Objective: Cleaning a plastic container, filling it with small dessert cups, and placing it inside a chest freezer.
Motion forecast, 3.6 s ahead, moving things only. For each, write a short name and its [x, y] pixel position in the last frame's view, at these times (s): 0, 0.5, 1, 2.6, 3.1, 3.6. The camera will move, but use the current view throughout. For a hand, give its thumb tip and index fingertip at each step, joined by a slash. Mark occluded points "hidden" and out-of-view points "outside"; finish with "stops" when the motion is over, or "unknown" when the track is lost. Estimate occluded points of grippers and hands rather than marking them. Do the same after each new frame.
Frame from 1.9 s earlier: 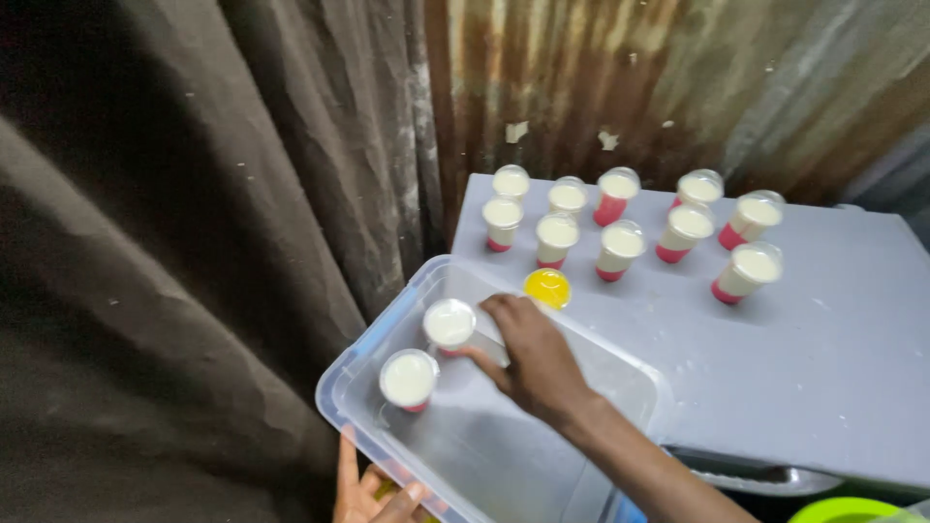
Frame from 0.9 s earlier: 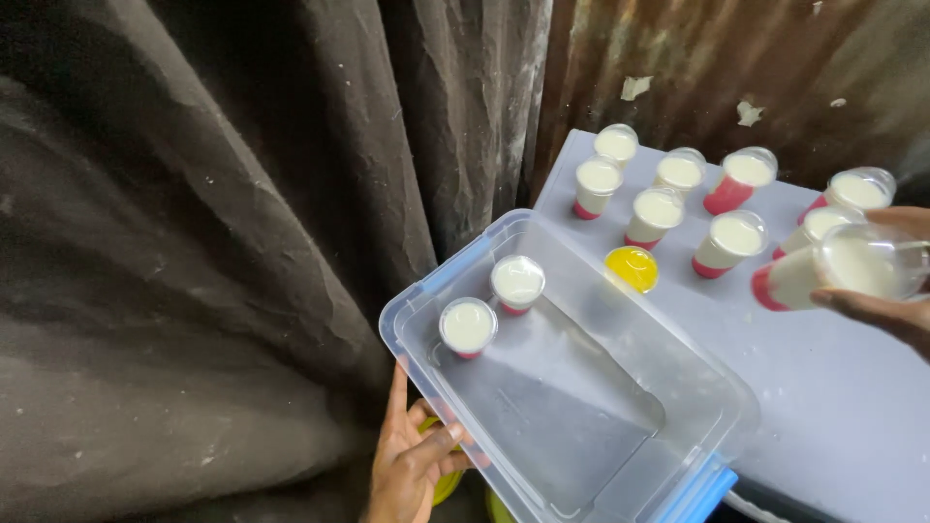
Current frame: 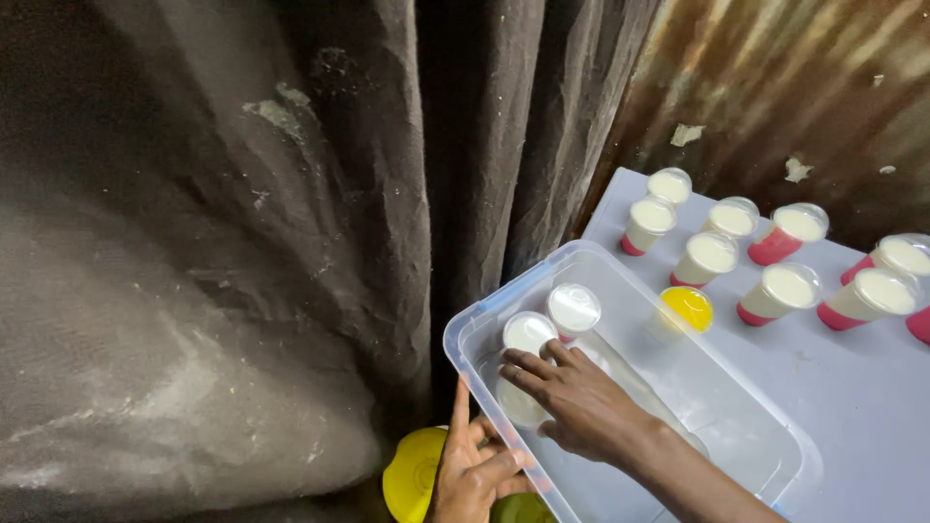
clear plastic container with blue latches: [625, 395] [619, 397] [620, 394] [619, 395] [604, 390] [592, 386]
pink and white dessert cup: [520, 398] [501, 372] [498, 351] stops
pink and white dessert cup: [779, 292] [779, 292] [779, 292] [541, 416] [529, 404] [529, 404]
right hand: [541, 434]/[500, 369] [512, 411]/[493, 340] [540, 370]/[537, 305] [544, 455]/[530, 382] [740, 276]/[765, 251] [845, 288]/[897, 264]

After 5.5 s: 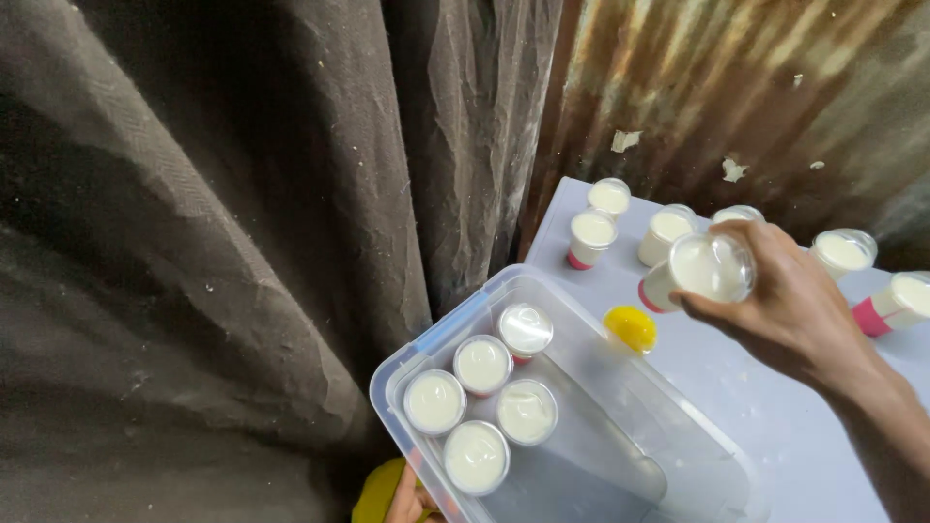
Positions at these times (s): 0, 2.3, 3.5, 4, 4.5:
pink and white dessert cup: [697, 272] [562, 356] stops
pink and white dessert cup: [666, 234] [721, 313] [520, 492] stops
pink and white dessert cup: [897, 304] [897, 304] [897, 304] [888, 288] [821, 292]
right hand: [678, 301]/[708, 237] [708, 354]/[704, 255] [734, 339]/[754, 305] [877, 289]/[923, 254] [804, 334]/[826, 245]

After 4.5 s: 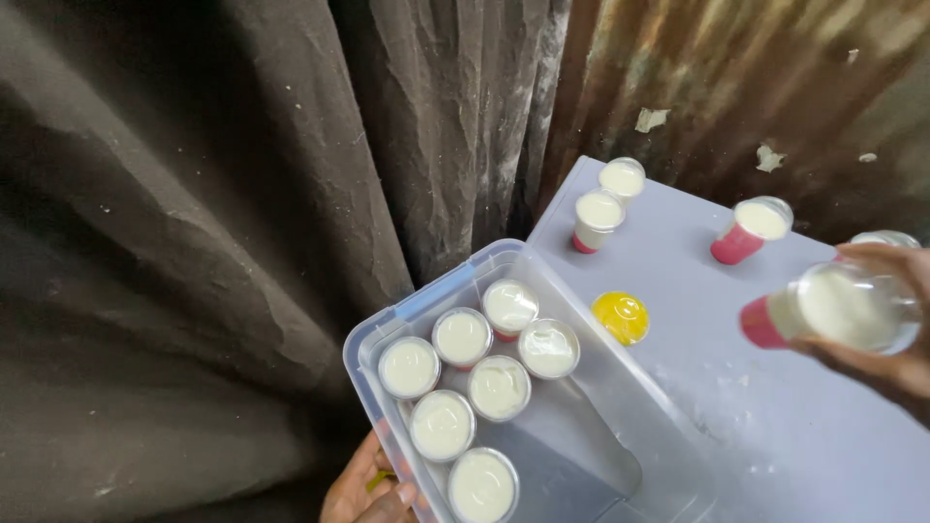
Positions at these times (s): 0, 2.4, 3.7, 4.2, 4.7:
clear plastic container with blue latches: [526, 400] [507, 397] [508, 399] [514, 397] [519, 395]
pink and white dessert cup: [828, 308] [534, 445] stops
pink and white dessert cup: [751, 230] [635, 403] [582, 401] stops
pink and white dessert cup: [882, 241] [882, 241] [882, 241] [855, 252] [830, 293]
right hand: [802, 352]/[842, 255] [633, 451]/[601, 355] [576, 448]/[567, 370] [837, 248]/[892, 213] [816, 318]/[848, 238]

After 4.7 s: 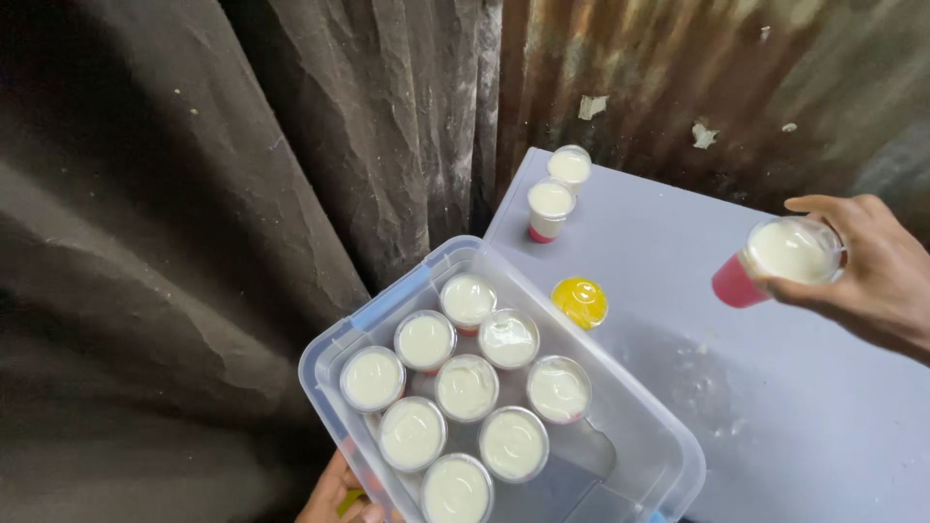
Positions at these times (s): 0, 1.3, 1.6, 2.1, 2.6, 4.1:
clear plastic container with blue latches: [497, 395] [492, 436] [501, 409] [500, 396] [493, 408] [485, 438]
pink and white dessert cup: [777, 261] outside outside stops
pink and white dessert cup: [548, 209] [548, 209] [548, 209] [548, 209] [624, 203] [563, 483]
left hand: [379, 506]/[356, 429] outside/[368, 435] [397, 512]/[361, 435] [389, 492]/[360, 436] [387, 512]/[361, 436] [379, 521]/[365, 434]
right hand: [767, 287]/[787, 207] outside [566, 266]/[595, 249] [537, 215]/[560, 178] [611, 238]/[633, 164] [529, 515]/[544, 446]

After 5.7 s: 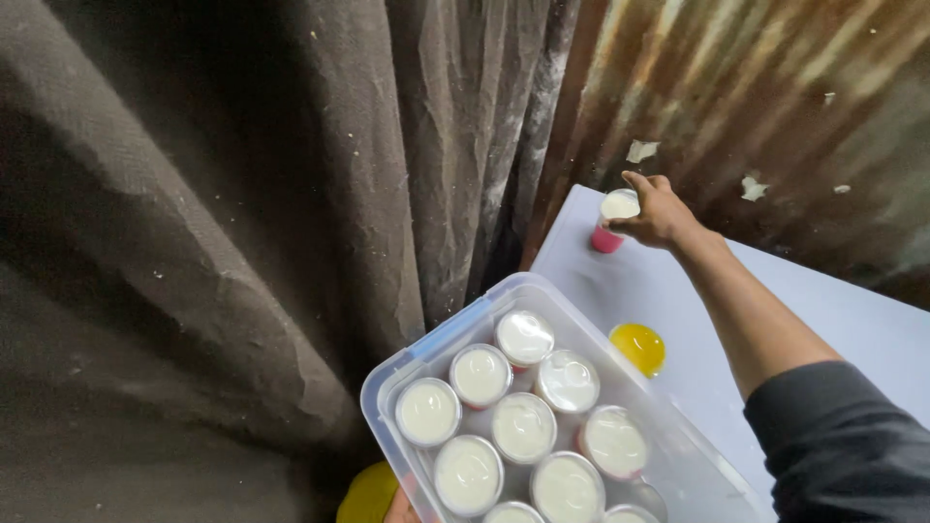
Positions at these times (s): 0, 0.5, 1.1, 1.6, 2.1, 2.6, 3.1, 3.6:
pink and white dessert cup: [615, 219] [647, 228] [694, 519] outside [652, 514] [651, 512] [685, 494] [685, 494]
right hand: [610, 225]/[625, 176] [630, 243]/[652, 194] outside/[663, 478] outside/[647, 492] outside/[657, 481] outside/[665, 495] [660, 459]/[663, 434] [648, 371]/[617, 335]

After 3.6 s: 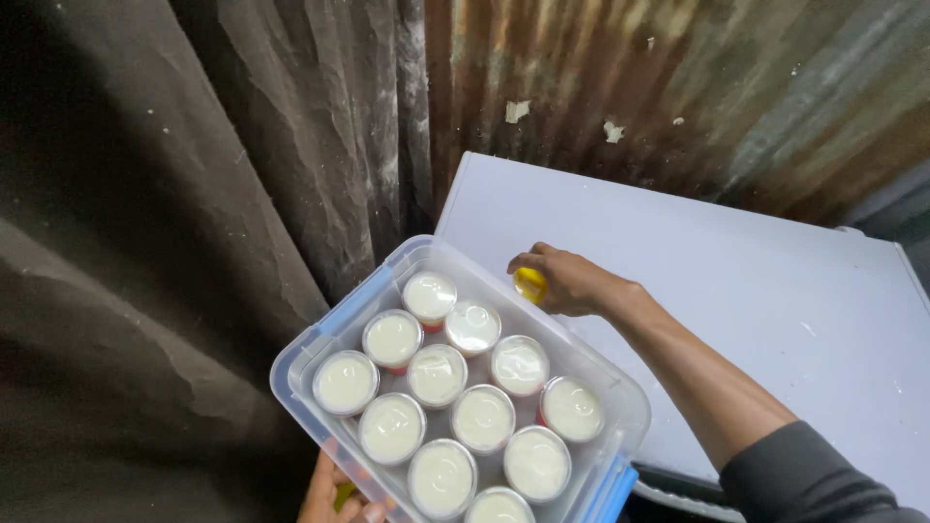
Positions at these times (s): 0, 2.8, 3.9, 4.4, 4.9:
clear plastic container with blue latches: [459, 392] [515, 313] [515, 313] [515, 313] [492, 329]
clear plastic container lid: hidden outside outside [533, 317] [495, 321]
yellow-topped dessert cup: [529, 285] outside stops
left hand: [378, 501]/[339, 430] outside outside [387, 318]/[391, 303] [423, 291]/[392, 258]
right hand: [539, 299]/[511, 274] outside outside [428, 318]/[455, 304] [594, 322]/[637, 299]

